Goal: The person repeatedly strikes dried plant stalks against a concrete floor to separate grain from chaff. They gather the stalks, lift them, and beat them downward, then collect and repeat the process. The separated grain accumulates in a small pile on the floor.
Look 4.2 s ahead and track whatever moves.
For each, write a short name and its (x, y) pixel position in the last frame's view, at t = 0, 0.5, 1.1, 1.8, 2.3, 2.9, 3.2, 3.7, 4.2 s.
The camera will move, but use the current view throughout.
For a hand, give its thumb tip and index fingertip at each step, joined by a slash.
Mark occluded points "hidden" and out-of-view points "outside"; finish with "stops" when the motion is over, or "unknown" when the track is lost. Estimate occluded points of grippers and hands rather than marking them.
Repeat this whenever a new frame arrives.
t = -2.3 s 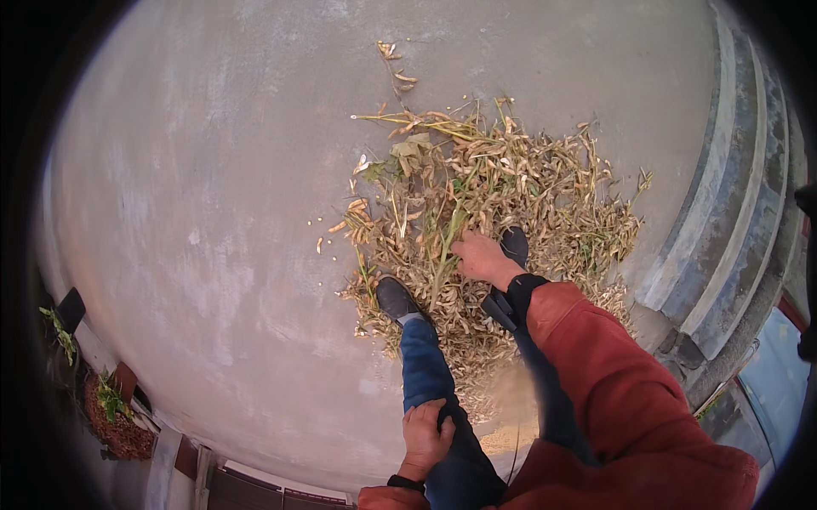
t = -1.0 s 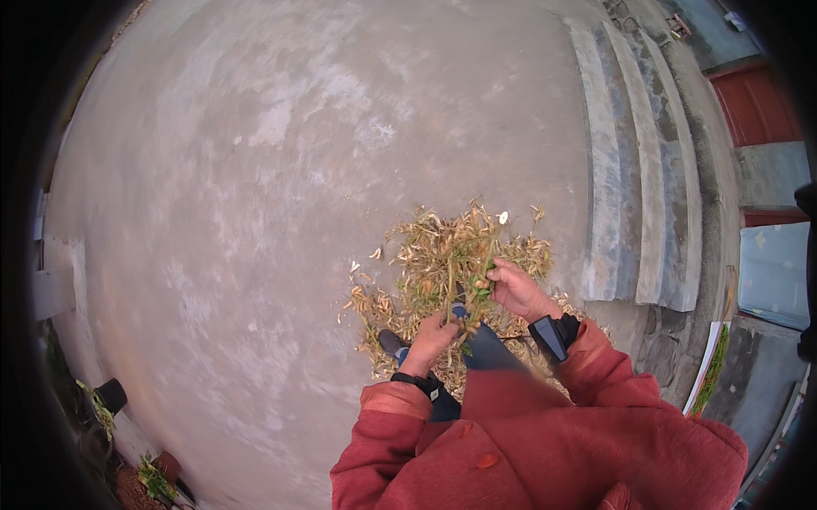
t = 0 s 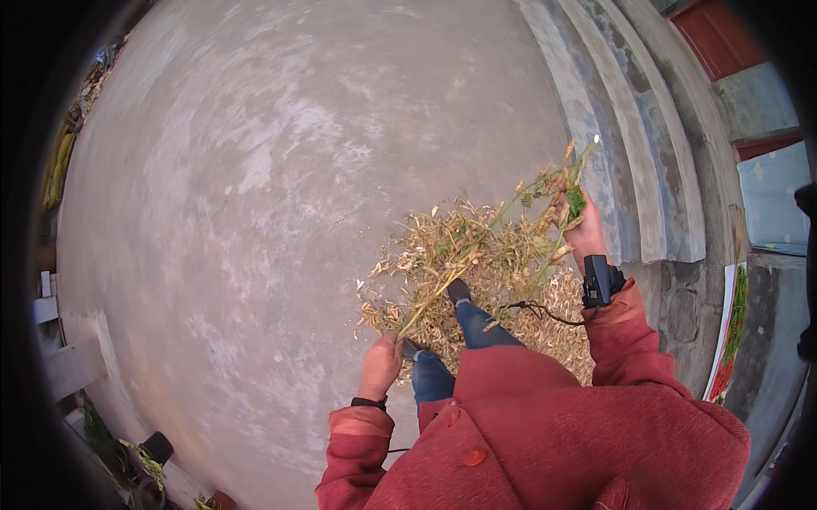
bunch of soybean stalks with dry pods: (492, 242) (478, 231) (443, 286) (416, 280) (410, 257) (380, 250) (376, 253) (343, 268) (344, 279)
handful of green leaves: hidden hidden hidden hidden (464, 247) (432, 226) (430, 211) (467, 217) (427, 246)
left hand: (402, 344)/(397, 344) (408, 344)/(402, 346) (416, 325)/(415, 321) (394, 324)/(385, 313) (382, 318)/(373, 323) (370, 331)/(375, 340) (372, 334)/(382, 344) (344, 343)/(358, 352) (348, 361)/(369, 370)
right hand: (566, 192)/(551, 190) (504, 196)/(493, 199) (446, 305)/(445, 303) (441, 273)/(438, 269) (459, 251)/(450, 254) (423, 229)/(420, 226) (422, 215)/(419, 212) (459, 221)/(460, 221) (430, 258)/(431, 251)

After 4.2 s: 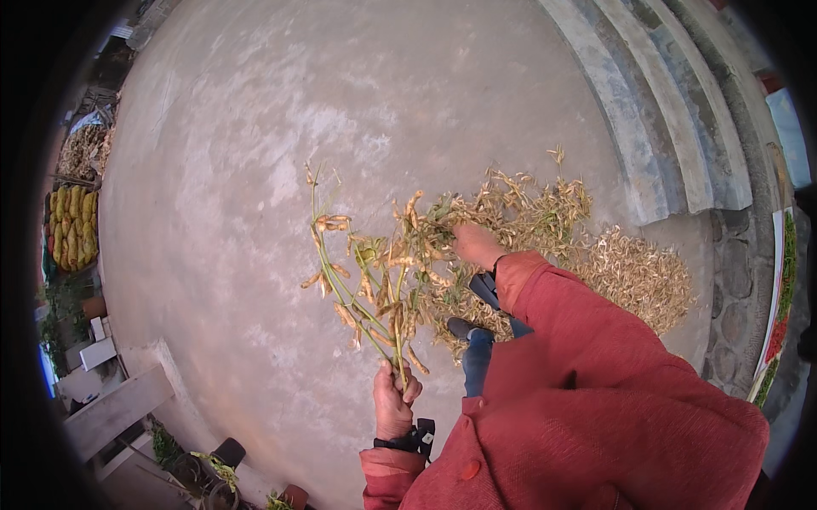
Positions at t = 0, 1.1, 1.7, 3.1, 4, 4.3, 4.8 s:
bunch of soybean stalks with dry pods: (373, 280) (370, 289) (350, 295) (437, 310) (437, 310) (437, 310) hidden
handful of green leaves: (452, 233) (413, 344) (447, 230) (460, 234) (495, 233) (507, 244) (535, 248)
left hand: (380, 361)/(401, 366) (386, 354)/(404, 351) (368, 371)/(387, 372) (357, 359)/(344, 353) (409, 366)/(410, 364) (414, 370)/(415, 368) (424, 352)/(426, 352)
right hand: (456, 245)/(458, 237) (420, 358)/(422, 352) (449, 234)/(439, 228) (461, 239)/(452, 243) (491, 237)/(488, 242) (509, 253)/(506, 251) (538, 247)/(534, 249)

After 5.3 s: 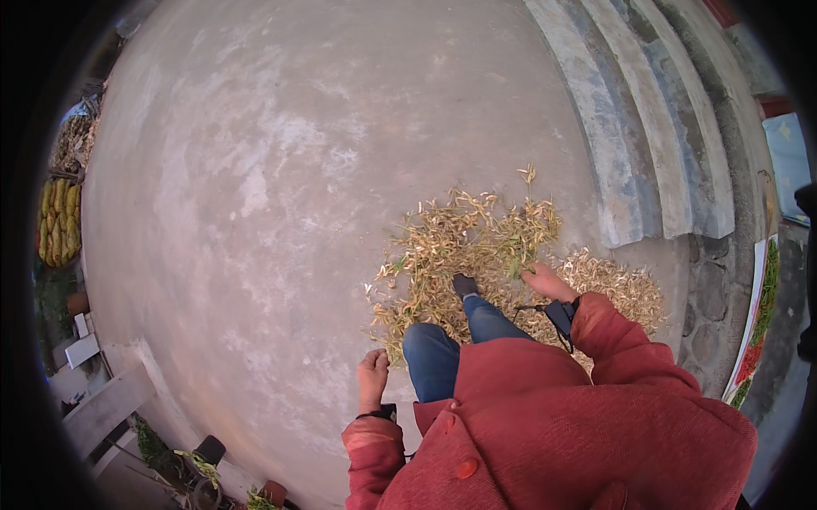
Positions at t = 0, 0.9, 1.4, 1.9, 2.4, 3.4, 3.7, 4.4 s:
handful of green leaves: (518, 268) (498, 287) (507, 242) (526, 222) (529, 263) (519, 273) (513, 264) (503, 259)
left hand: (384, 354)/(386, 352) (345, 326)/(351, 328) (350, 314)/(355, 315) (377, 263)/(380, 266) (387, 229)/(389, 233) (447, 265)/(448, 265) (459, 247)/(463, 250) (468, 256)/(473, 260)
right hand: (522, 274)/(522, 270) (502, 290)/(501, 286) (513, 244)/(515, 243) (535, 224)/(535, 225) (531, 266)/(532, 270) (518, 271)/(516, 274) (515, 263)/(512, 266) (502, 256)/(498, 261)

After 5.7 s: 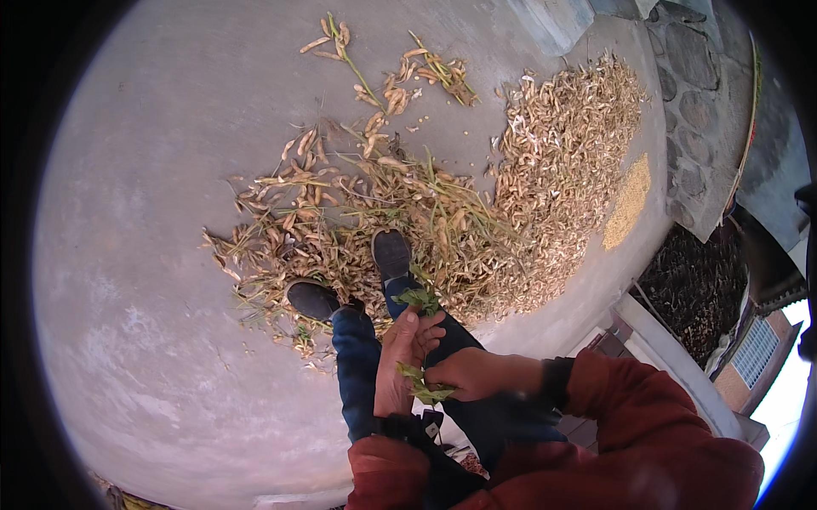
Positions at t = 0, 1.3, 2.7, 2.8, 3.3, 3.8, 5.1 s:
handful of green leaves: (423, 384) (474, 349) (467, 240) (395, 233) (408, 171) (469, 172) (433, 197)
tangled bundle of soybean stalks: (431, 223) (456, 250) (377, 263) (367, 271) (368, 261) (376, 270) (368, 269)
left hand: (410, 314)/(422, 308) (427, 300)/(440, 290) (387, 312)/(389, 303) (390, 314)/(393, 305) (393, 311)/(398, 307) (384, 313)/(394, 315) (378, 316)/(384, 315)
right hand: (440, 394)/(432, 387) (477, 354)/(464, 344) (458, 245)/(452, 240) (401, 243)/(397, 232) (395, 179)/(397, 178) (449, 160)/(446, 156) (412, 190)/(407, 190)

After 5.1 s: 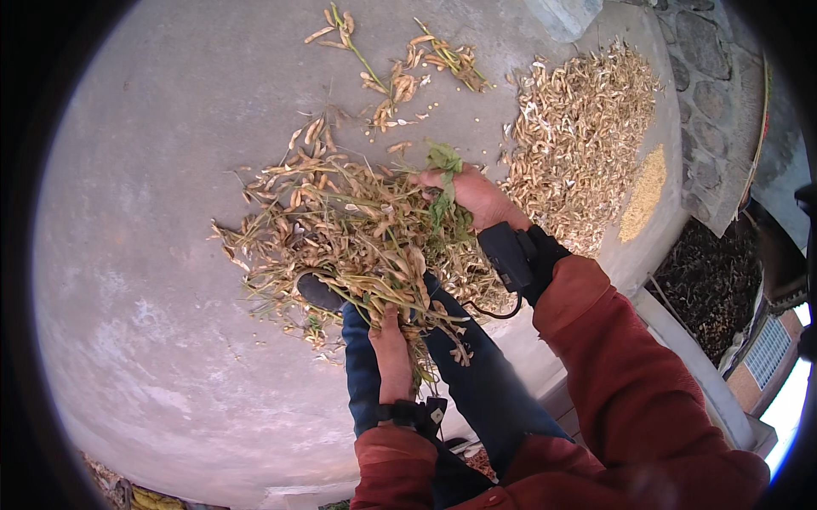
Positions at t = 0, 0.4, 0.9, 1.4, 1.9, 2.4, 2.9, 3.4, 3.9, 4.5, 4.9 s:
handful of green leaves: (443, 182) (502, 168) (431, 240) (452, 249) (442, 339) (486, 277) (478, 221) (483, 264) (418, 376) (436, 363) (402, 206)
tangled bundle of soybean stalks: (377, 258) (358, 256) (357, 253) (361, 252) (400, 237) (414, 185) (414, 185) (419, 202) (389, 237) (352, 251) (352, 263)
left hand: (388, 306)/(395, 305) (356, 306)/(366, 301) (346, 305)/(359, 299) (336, 306)/(351, 296) (341, 304)/(361, 293) (350, 297)/(365, 284) (361, 303)/(373, 293) (380, 297)/(391, 292) (418, 297)/(418, 288) (381, 303)/(381, 300) (381, 303)/(380, 299)
right hand: (421, 176)/(416, 176) (481, 154)/(481, 159) (440, 249)/(436, 236) (435, 253)/(433, 254) (428, 352)/(427, 346) (469, 277)/(471, 278) (473, 219)/(477, 223) (472, 259)/(465, 260) (428, 387)/(422, 370) (438, 384)/(423, 363) (412, 219)/(407, 214)

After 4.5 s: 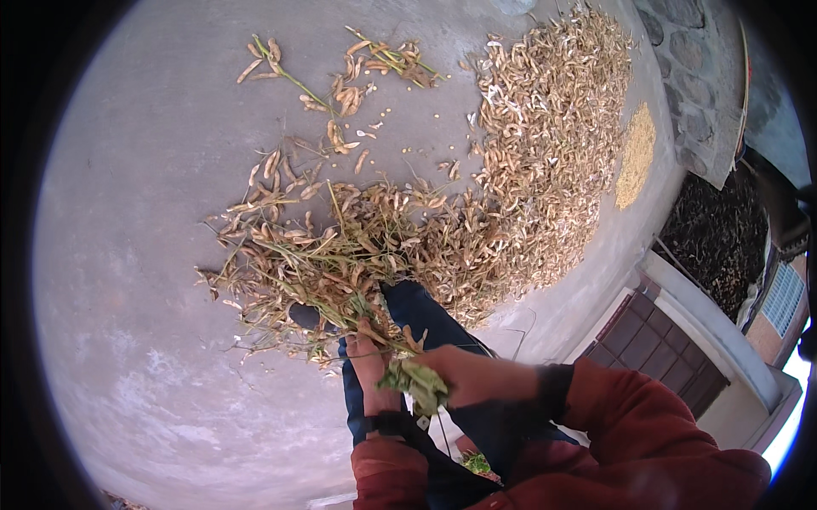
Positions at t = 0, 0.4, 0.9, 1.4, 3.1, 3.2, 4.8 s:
handful of green leaves: (416, 385) (372, 222) (403, 206) (451, 173) (435, 228) (436, 229) (594, 381)
tangled bundle of soybean stalks: (325, 280) (326, 294) (324, 297) (325, 300) (314, 305) (313, 303) (325, 398)
left hand: (366, 323)/(367, 320) (365, 325)/(364, 319) (366, 327)/(367, 323) (363, 329)/(365, 329) (352, 326)/(356, 326) (353, 326)/(356, 325) outside/(291, 508)
right hand: (420, 406)/(404, 386) (383, 235)/(379, 229) (387, 204)/(393, 197) (454, 145)/(429, 152) (412, 227)/(414, 225) (414, 229)/(413, 228) (576, 403)/(574, 377)

